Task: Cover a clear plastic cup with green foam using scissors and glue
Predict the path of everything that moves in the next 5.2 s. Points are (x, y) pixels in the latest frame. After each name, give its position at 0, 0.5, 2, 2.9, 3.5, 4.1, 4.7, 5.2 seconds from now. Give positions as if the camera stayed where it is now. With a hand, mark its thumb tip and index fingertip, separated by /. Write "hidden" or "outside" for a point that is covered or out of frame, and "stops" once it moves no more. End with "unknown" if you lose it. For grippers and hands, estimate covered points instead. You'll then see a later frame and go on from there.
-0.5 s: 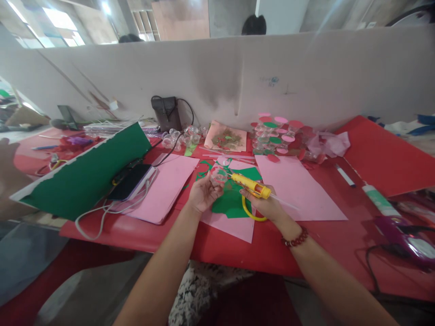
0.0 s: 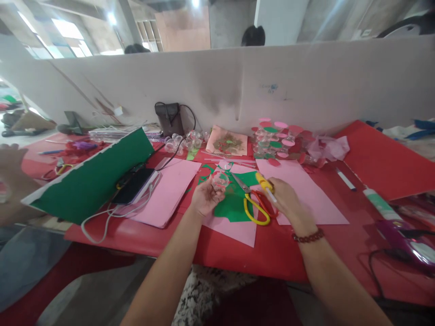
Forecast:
yellow hot glue gun: (264, 185) (281, 186) hidden (283, 190) stops
small clear plastic cup: (220, 181) (222, 183) (201, 174) (193, 175) (205, 180) (208, 186) (212, 184) (215, 181)
small green foam piece: (246, 178) (246, 178) (246, 178) (233, 167) (209, 172) (212, 176) (216, 178) (217, 177)
left hand: (212, 176)/(218, 183) (216, 179)/(222, 179) (195, 171)/(200, 172) (186, 171)/(190, 168) (206, 179)/(200, 171) (206, 175)/(204, 176) (212, 178)/(211, 176) (217, 180)/(214, 175)
right hand: (267, 187)/(270, 188) (284, 188)/(286, 184) (254, 182)/(245, 177) (246, 165)/(245, 168) (222, 186)/(216, 178) (219, 192)/(213, 185) (217, 197)/(215, 185) (226, 187)/(216, 175)

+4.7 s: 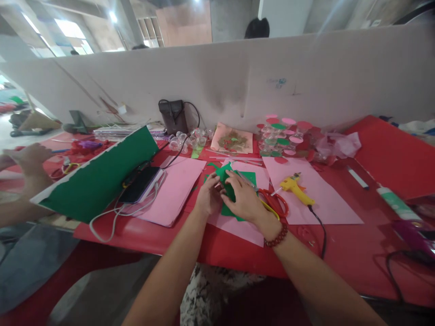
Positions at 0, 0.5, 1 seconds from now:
left hand: (220, 177)/(218, 175) (225, 178)/(221, 173) (229, 180)/(224, 173)
right hand: (225, 196)/(222, 184) (234, 185)/(224, 173) (232, 183)/(226, 174)

